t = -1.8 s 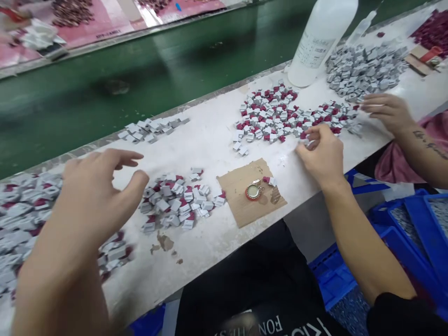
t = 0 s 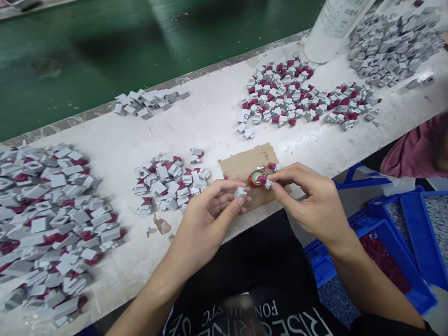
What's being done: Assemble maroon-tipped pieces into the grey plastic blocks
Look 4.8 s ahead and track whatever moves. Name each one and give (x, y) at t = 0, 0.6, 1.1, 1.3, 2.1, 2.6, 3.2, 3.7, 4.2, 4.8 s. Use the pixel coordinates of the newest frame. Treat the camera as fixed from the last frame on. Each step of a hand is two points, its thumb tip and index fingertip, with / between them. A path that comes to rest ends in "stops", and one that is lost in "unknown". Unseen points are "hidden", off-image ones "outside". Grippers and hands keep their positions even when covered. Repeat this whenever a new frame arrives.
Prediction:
grey plastic block: (242, 192) (260, 175) (264, 178) (263, 184) hidden hidden hidden hidden hidden hidden
maroon-tipped grey piece: (266, 181) (281, 177) (276, 181) (273, 185) hidden hidden hidden hidden hidden hidden
grey plastic block: hidden hidden hidden hidden hidden hidden (124, 122) (155, 140) (195, 164) (243, 187)
maroon-tipped grey piece: hidden hidden hidden hidden (330, 123) (333, 142) (315, 165) (313, 165) (268, 182) (265, 181)
left hand: (250, 197)/(249, 188) (271, 180)/(270, 174) (276, 182)/(276, 178) (275, 189)/(276, 184) (173, 146)/(169, 142) (137, 112)/(124, 101) (141, 125)/(128, 124) unknown
right hand: (274, 183)/(267, 184) (284, 177)/(285, 172) (279, 182)/(279, 177) (278, 185)/(276, 182) (329, 131)/(329, 120) (324, 144)/(329, 141) (311, 167)/(314, 165) (319, 168)/(316, 168) (276, 183)/(267, 182) (275, 183)/(265, 181)

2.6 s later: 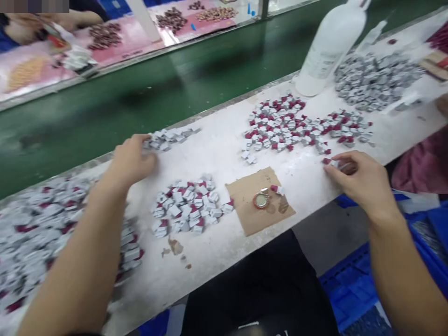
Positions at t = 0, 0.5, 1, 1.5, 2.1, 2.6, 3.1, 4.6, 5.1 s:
grey plastic block: hidden (151, 156) (175, 171) (206, 191) (247, 210) (251, 206) (265, 195) (269, 207) hidden
maroon-tipped grey piece: (330, 162) (315, 185) (313, 185) (270, 204) (267, 203) (273, 201) (286, 198) (279, 208) hidden
left hand: (160, 148)/(151, 139) (163, 158)/(153, 158) unknown
right hand: (323, 165)/(327, 161) (311, 188)/(315, 184) (318, 189)/(316, 189) (277, 205)/(269, 205) (277, 205)/(267, 204) (279, 204)/(274, 200) (287, 199)/(290, 195) (280, 209)/(278, 208) (324, 153)/(325, 147)

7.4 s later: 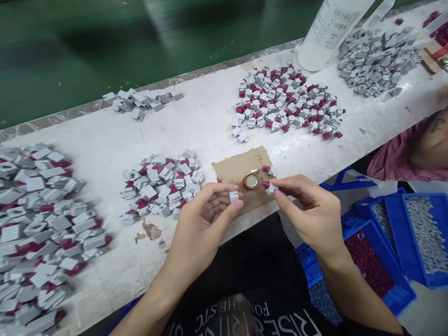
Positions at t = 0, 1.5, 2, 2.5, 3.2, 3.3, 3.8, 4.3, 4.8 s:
grey plastic block: (234, 196) (254, 191) hidden hidden (112, 205) stops
maroon-tipped grey piece: (269, 187) (264, 193) hidden hidden (115, 198) stops
grey plastic block: hidden hidden hidden hidden hidden (127, 114) (206, 207) (222, 217) (239, 199)
maroon-tipped grey piece: hidden hidden hidden (326, 137) (306, 163) (304, 162) (288, 174) (262, 185) (274, 183)
left hand: (246, 199)/(242, 191) (267, 195)/(264, 190) unknown
right hand: (274, 191)/(269, 185) (266, 197)/(266, 191) (332, 135)/(339, 129) (326, 145)/(328, 139) (303, 165)/(305, 159) (305, 167)/(304, 161) (290, 178)/(289, 171) (269, 188)/(264, 186) (276, 185)/(276, 183)

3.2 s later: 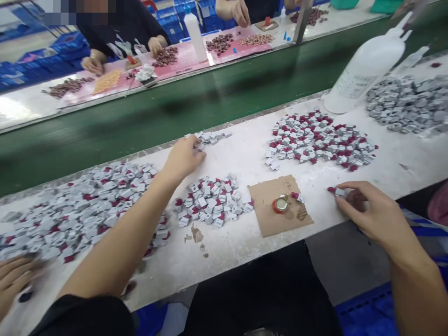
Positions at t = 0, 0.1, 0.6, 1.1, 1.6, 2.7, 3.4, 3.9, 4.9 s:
grey plastic block: hidden (197, 146) (243, 217) (253, 230) (270, 214) (287, 214) (223, 185) hidden hidden
maroon-tipped grey piece: (336, 191) (334, 190) (316, 199) (290, 206) (301, 205) (296, 215) (227, 182) hidden hidden
maroon-tipped grey piece: hidden hidden hidden hidden hidden hidden (355, 160) (337, 187) (327, 197)
left hand: (201, 152)/(199, 146) (203, 149)/(202, 146) (241, 219)/(248, 215) (250, 233)/(260, 229) (274, 220)/(279, 214) (295, 221)/(300, 214) (223, 185)/(220, 184) (201, 142)/(193, 132) (271, 228)/(270, 221)
right hand: (332, 193)/(335, 188) (334, 195)/(334, 189) (317, 204)/(317, 197) (297, 209)/(292, 207) (303, 206)/(304, 205) (297, 216)/(298, 215) (352, 166)/(354, 156) (334, 187)/(343, 189) (330, 201)/(327, 200)

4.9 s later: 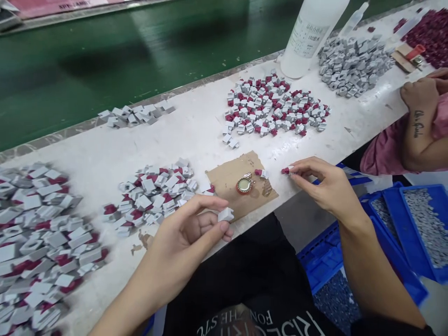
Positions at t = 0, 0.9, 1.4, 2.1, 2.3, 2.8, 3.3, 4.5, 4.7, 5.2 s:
grey plastic block: (225, 216) (234, 207) (238, 190) (249, 187) (251, 191) (232, 187) hidden hidden hidden hidden
maroon-tipped grey piece: (288, 171) (251, 189) (269, 182) (266, 188) (262, 193) (241, 188) hidden hidden hidden hidden
grey plastic block: hidden hidden hidden hidden hidden hidden hidden (180, 167) (199, 203) (225, 205)
maroon-tipped grey piece: hidden hidden hidden hidden hidden hidden (302, 130) (306, 165) (308, 166) (255, 191)
left hand: (231, 219)/(230, 211) (243, 209)/(239, 204) (247, 195)/(244, 188) (259, 192)/(255, 184) (261, 197)/(260, 189) (231, 192)/(236, 189) (197, 174)/(192, 178) (187, 173)/(181, 165) (203, 205)/(199, 203) (226, 210)/(231, 202)
right hand: (292, 174)/(289, 174) (259, 190)/(251, 191) (269, 184)/(271, 182) (268, 190)/(268, 187) (264, 193)/(264, 190) (265, 182)/(265, 170) (298, 135)/(301, 125) (305, 169)/(302, 165) (310, 169)/(305, 164) (262, 194)/(248, 188)

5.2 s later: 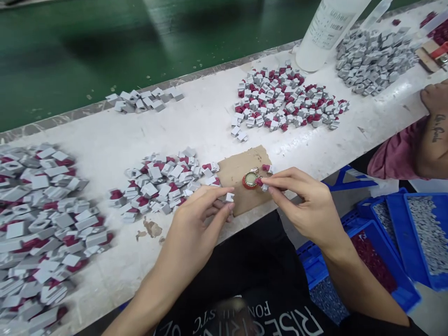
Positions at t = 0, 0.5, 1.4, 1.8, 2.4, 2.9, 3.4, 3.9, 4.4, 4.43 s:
grey plastic block: (230, 197) (236, 190) (259, 185) (247, 198) hidden hidden hidden hidden hidden hidden
maroon-tipped grey piece: (262, 185) (265, 182) (269, 188) (256, 201) hidden hidden hidden hidden hidden hidden
grey plastic block: hidden hidden hidden hidden hidden hidden (113, 101) (172, 140) (236, 196) (237, 199)
maroon-tipped grey piece: hidden hidden hidden hidden hidden (316, 128) (303, 151) (297, 160) (263, 186) (263, 185)
left hand: (232, 202)/(236, 195) (245, 195)/(245, 189) (271, 192)/(273, 183) (256, 204)/(261, 200) (162, 144)/(163, 149) (157, 120)/(129, 99) (136, 113)/(128, 107) (183, 143)/(176, 139) (242, 198)/(238, 186) (243, 200)/(237, 184)
right hand: (269, 188)/(256, 181) (270, 185)/(262, 179) (272, 189)/(273, 186) (259, 205)/(256, 201) (311, 136)/(324, 118) (311, 130)/(315, 118) (303, 154)/(297, 150) (299, 159)/(296, 157) (268, 188)/(264, 184) (268, 188)/(264, 184)

